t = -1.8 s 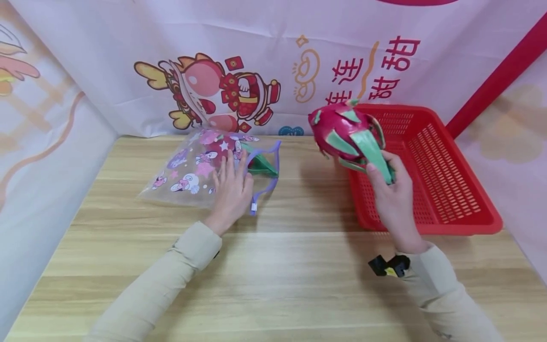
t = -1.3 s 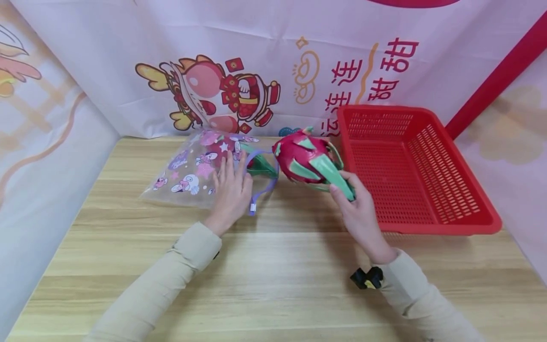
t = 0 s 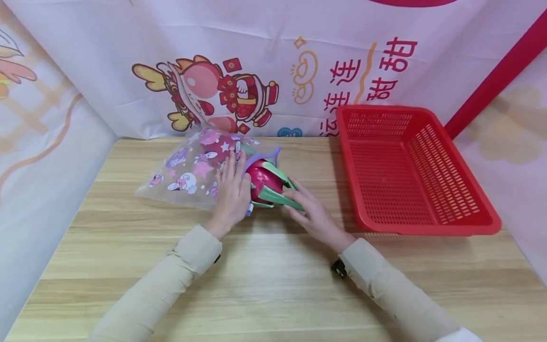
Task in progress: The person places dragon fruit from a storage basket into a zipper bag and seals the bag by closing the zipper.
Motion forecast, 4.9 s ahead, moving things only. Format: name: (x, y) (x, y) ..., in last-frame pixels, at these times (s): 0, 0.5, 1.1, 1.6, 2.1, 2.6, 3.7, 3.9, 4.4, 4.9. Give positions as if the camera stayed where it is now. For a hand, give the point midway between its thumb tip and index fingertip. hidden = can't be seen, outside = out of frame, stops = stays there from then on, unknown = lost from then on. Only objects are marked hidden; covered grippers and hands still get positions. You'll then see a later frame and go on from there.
dragon fruit with green leaves: (266, 184) (259, 189) (261, 185) (262, 186) (257, 191) (254, 194) (238, 188) (238, 189) (238, 183) (240, 180)
right hand: (277, 201) (266, 201) (264, 185) (264, 184) (255, 190) (249, 192) (246, 188) (247, 187) (255, 186) (263, 180)

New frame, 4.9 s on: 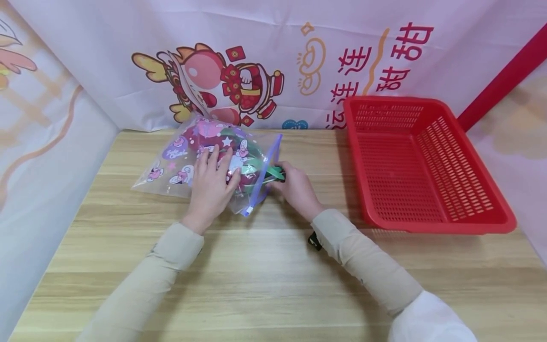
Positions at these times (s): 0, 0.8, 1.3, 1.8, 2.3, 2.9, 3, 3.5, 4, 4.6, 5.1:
dragon fruit with green leaves: (243, 175) (241, 175) (238, 175) (236, 173) (235, 170) (227, 172) (225, 171) (226, 172) (226, 171) (225, 176) (224, 176)
left hand: (232, 160) (233, 162) (237, 174) unknown

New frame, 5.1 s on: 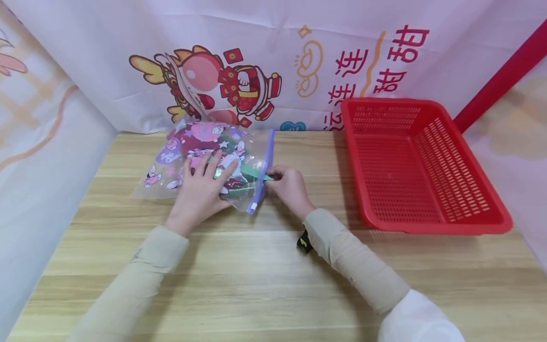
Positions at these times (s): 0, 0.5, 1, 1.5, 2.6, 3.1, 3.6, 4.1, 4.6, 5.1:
clear printed zipper bag: (212, 162) (212, 163) (211, 163) (209, 161) (208, 160) (207, 158) (205, 150) (224, 141) (241, 152) (258, 146)
dragon fruit with green leaves: (222, 178) (223, 177) (222, 177) (218, 178) (210, 177) (206, 175) (196, 160) (213, 161) (216, 167) (239, 162)
dragon fruit with green leaves: (202, 141) (202, 141) (202, 141) (202, 141) (202, 141) (195, 141) (190, 145) (247, 160) (267, 192) (301, 175)
left hand: (233, 183) (234, 182) (236, 181) (239, 181) (253, 187) (250, 182) (229, 146) (194, 99) (185, 95) (191, 110)
right hand: (260, 179) (255, 185) (252, 183) (248, 180) (256, 182) (263, 177) (265, 144) (282, 105) (297, 122) (310, 106)

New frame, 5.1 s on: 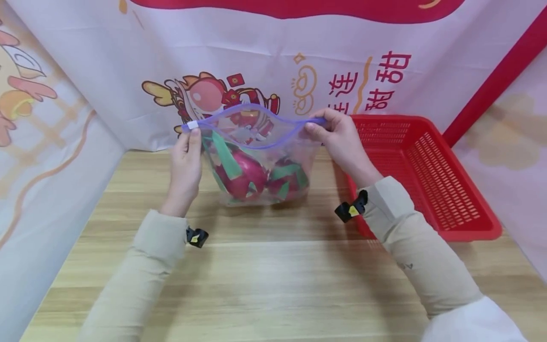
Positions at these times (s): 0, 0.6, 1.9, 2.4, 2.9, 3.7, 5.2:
clear printed zipper bag: (256, 159) (257, 164) (260, 171) (265, 174) stops
dragon fruit with green leaves: (239, 173) (243, 180) (247, 179) (251, 179) stops
dragon fruit with green leaves: (286, 180) (289, 180) (289, 186) (290, 188) (289, 189) (289, 195) (292, 193)
left hand: (198, 127) (195, 135) (212, 132) (220, 129) (218, 130) (224, 134) (223, 129)
right hand: (303, 123) (305, 122) (234, 130) (245, 141) (243, 144) (227, 146) (248, 145)

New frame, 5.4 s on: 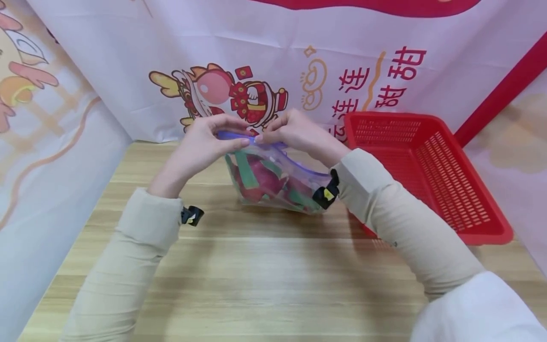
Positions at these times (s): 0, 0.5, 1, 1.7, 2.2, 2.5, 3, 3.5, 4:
dragon fruit with green leaves: (298, 192) (299, 191) (296, 188) (295, 186) (294, 188) (295, 187) (298, 182) (302, 180) (301, 180)
left hand: (244, 133) (239, 135) (226, 133) (245, 135) (257, 147) (256, 143) (251, 140) (255, 141) (264, 145)
right hand: (254, 143) (246, 141) (260, 143) (266, 144) (262, 148) (263, 146) (273, 145) (284, 141) (280, 136)

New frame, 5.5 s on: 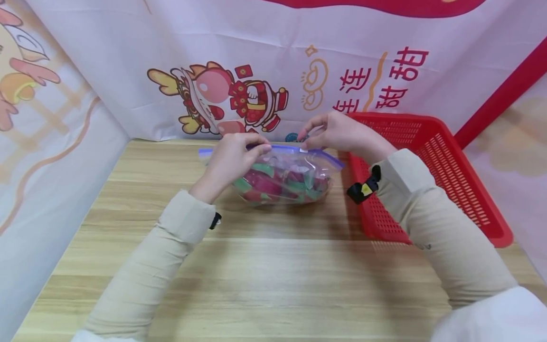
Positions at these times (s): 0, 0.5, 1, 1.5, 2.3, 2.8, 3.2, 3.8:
left hand: (267, 146) (266, 145) (268, 143) (268, 143) (267, 140) (266, 140) (264, 144) (237, 128)
right hand: (297, 144) (292, 136) (293, 140) (292, 143) (300, 145) (307, 145) (308, 148) (309, 152)

